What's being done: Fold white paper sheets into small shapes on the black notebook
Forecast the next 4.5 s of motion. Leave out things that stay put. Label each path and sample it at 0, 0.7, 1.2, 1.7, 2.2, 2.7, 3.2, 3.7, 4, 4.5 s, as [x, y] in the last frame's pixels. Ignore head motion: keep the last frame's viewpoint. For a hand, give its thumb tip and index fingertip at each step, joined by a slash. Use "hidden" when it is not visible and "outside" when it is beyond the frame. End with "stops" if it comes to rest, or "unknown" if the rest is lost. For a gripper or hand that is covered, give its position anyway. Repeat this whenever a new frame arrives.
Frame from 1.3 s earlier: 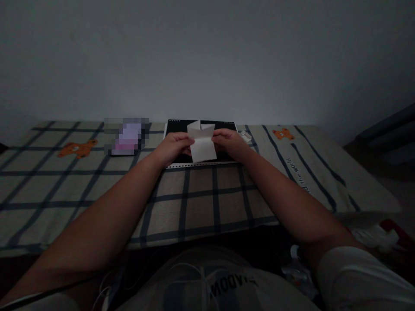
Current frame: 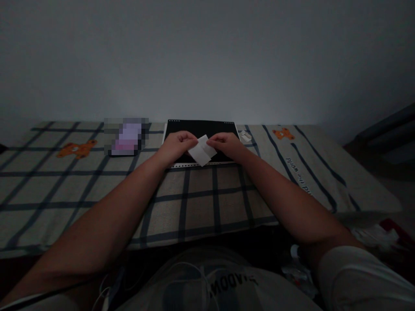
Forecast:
folded white paper: [202, 151] [196, 148] [196, 148] [200, 147] [203, 141] [201, 137] [204, 133] [201, 135] [199, 133] [201, 138]
left hand: [199, 141]/[197, 143] [195, 135]/[193, 138] [196, 133]/[194, 138] [196, 135]/[193, 139] [201, 142]/[196, 143] [198, 137]/[191, 140] [198, 140]/[195, 142] [199, 141]/[195, 144] [200, 139]/[194, 143] [201, 145]/[195, 144]
right hand: [205, 143]/[207, 146] [204, 144]/[209, 148] [205, 144]/[208, 147] [208, 140]/[210, 141] [211, 135]/[214, 136] [205, 142]/[205, 139] [208, 139]/[211, 141] [207, 141]/[210, 143] [204, 143]/[210, 146] [209, 136]/[212, 138]

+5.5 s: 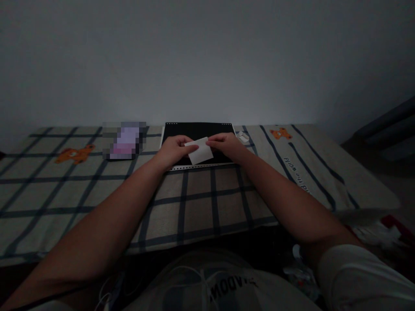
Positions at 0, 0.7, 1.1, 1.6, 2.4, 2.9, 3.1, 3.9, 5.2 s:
folded white paper: [200, 150] [198, 148] [198, 147] [198, 150] [195, 145] [196, 144] [196, 144] [197, 142] [203, 145]
left hand: [199, 147]/[195, 146] [197, 142]/[192, 144] [196, 140]/[190, 143] [196, 144]/[191, 145] [195, 139]/[188, 141] [194, 138]/[187, 140] [194, 138]/[188, 140] [194, 136]/[187, 139] [194, 142]/[191, 140]

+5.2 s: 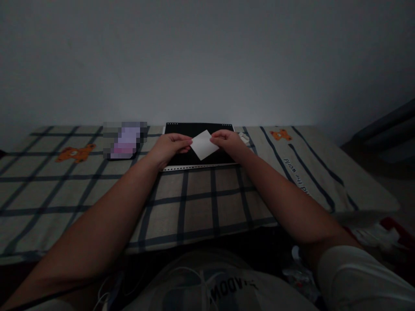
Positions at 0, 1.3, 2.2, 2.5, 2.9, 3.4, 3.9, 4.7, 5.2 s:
folded white paper: [204, 145] [199, 138] [200, 155] [202, 159] [205, 155] [195, 149] stops
left hand: [194, 142]/[191, 140] [192, 138]/[188, 141] [197, 146]/[194, 149] [200, 149]/[196, 152] [202, 148]/[200, 149] [194, 141]/[192, 142] [195, 146]/[196, 141] [196, 142]/[197, 139] [197, 142]/[197, 136]
right hand: [209, 141]/[210, 139] [207, 144]/[210, 137] [203, 148]/[202, 146] [201, 146]/[204, 149] [203, 141]/[208, 145] [204, 158]/[199, 150] [209, 146]/[204, 147] [204, 146]/[203, 149] [204, 145]/[204, 148]

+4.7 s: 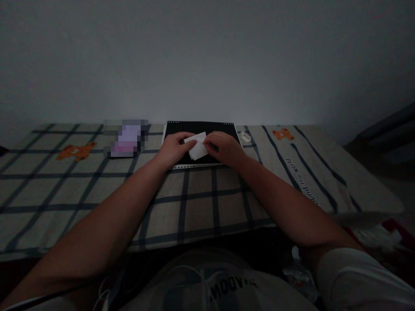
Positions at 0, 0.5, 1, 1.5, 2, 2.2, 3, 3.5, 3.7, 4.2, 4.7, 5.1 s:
folded white paper: [198, 146] [197, 145] [199, 147] [201, 149] [202, 149] [201, 150] [201, 152] [200, 156] [200, 157] [199, 159] [202, 158] [208, 153]
left hand: [197, 141]/[198, 138] [198, 141]/[198, 134] [198, 144]/[200, 138] [201, 143]/[201, 140] [202, 143]/[201, 142] [201, 142]/[199, 141] [201, 143]/[199, 144] [201, 147]/[199, 148] [200, 148]/[199, 150] stops
right hand: [205, 145]/[205, 148] [205, 143]/[205, 146] [208, 140]/[208, 143] [209, 138]/[210, 141] [209, 138]/[209, 141] [208, 138]/[209, 140] [207, 142]/[208, 142] [206, 144]/[206, 145] [206, 145]/[205, 146] [202, 149]/[203, 153] [208, 149]/[204, 151] [209, 145]/[205, 145]

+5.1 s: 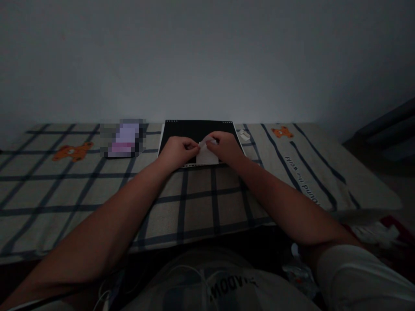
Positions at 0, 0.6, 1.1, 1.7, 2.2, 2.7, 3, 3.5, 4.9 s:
folded white paper: [207, 152] [206, 148] [201, 140] [200, 139] [197, 135] [199, 133] [196, 130] [194, 130] [198, 132]
left hand: [199, 149]/[198, 152] [198, 145]/[197, 150] [193, 137]/[192, 139] [196, 141]/[193, 138] [192, 140]/[191, 134] [196, 140]/[193, 134] [193, 139]/[191, 135] [192, 138]/[189, 134] [194, 140]/[194, 140]
right hand: [208, 144]/[204, 144] [207, 142]/[203, 133] [206, 138]/[212, 140] [209, 135]/[208, 140] [202, 140]/[205, 142] [203, 140]/[205, 143] [202, 141]/[203, 145] [202, 144]/[200, 147] [200, 145]/[199, 148]

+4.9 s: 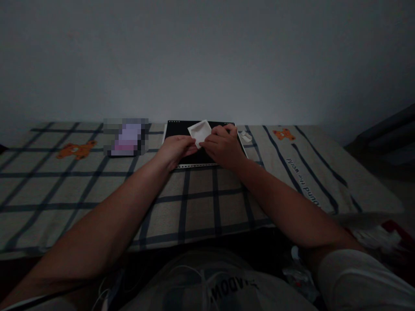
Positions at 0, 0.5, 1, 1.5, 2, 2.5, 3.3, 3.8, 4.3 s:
folded white paper: [200, 133] [197, 132] [197, 133] [197, 133] [206, 138] [209, 142] [208, 142] [205, 148] [204, 147]
right hand: [202, 145]/[200, 148] [203, 143]/[201, 146] [200, 147]/[201, 149] [200, 149]/[200, 150] [203, 145]/[211, 120] [206, 149]/[208, 119] [210, 148]/[212, 118] [205, 140]/[204, 129] [210, 129]/[205, 135]

